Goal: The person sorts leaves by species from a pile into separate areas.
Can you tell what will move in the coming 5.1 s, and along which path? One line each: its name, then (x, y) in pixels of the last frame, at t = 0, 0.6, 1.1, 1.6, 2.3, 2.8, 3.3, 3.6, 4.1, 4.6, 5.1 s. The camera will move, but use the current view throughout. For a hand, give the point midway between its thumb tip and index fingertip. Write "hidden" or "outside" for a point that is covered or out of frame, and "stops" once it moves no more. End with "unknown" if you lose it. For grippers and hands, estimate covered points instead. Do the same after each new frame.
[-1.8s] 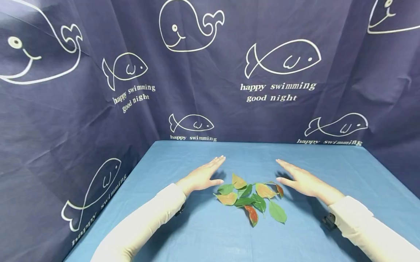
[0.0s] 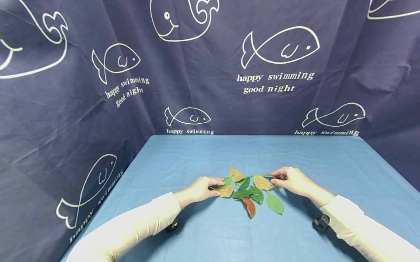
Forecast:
yellow-green leaf with reddish side: (276, 179) (273, 178) (274, 175) (277, 175) (283, 168) (285, 162) (290, 154) (294, 149) (303, 145) (310, 144) (313, 145)
right hand: (276, 179) (276, 178) (281, 173) (284, 170) (288, 163) (292, 157) (298, 151) (302, 146) (313, 144) (316, 143) (322, 145)

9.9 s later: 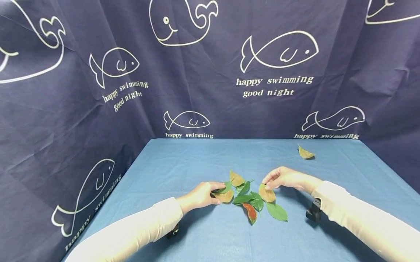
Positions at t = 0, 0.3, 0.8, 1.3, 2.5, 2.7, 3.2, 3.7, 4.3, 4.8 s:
yellow-orange leaf: (266, 193) (267, 193) (267, 192) (267, 185) (277, 166) (280, 165) (286, 162) (291, 158) (296, 159) (297, 158)
right hand: (269, 187) (270, 188) (272, 186) (274, 180) (287, 164) (290, 163) (297, 161) (302, 157) (310, 158) (311, 158)

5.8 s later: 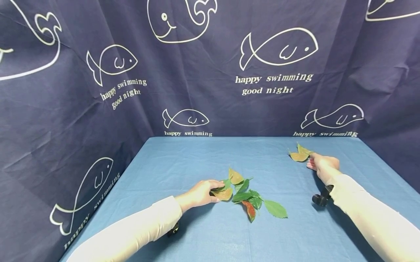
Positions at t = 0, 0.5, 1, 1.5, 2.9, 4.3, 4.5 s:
right hand: (316, 157) (309, 156) (304, 156) (296, 159) (259, 174) (236, 185) (235, 188)

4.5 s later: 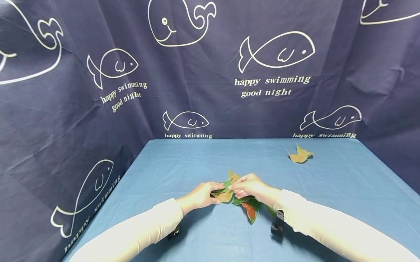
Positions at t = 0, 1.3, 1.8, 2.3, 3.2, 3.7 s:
yellow-orange leaf: (224, 196) (231, 191) (243, 184) (255, 174) (274, 165) (287, 164)
right hand: (235, 189) (238, 187) (249, 179) (261, 170) (281, 160) (292, 157)

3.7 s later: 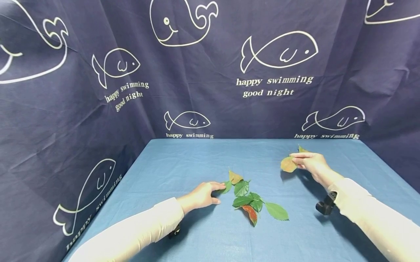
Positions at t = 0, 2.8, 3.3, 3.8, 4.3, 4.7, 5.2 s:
yellow-orange leaf: (289, 164) (308, 167) stops

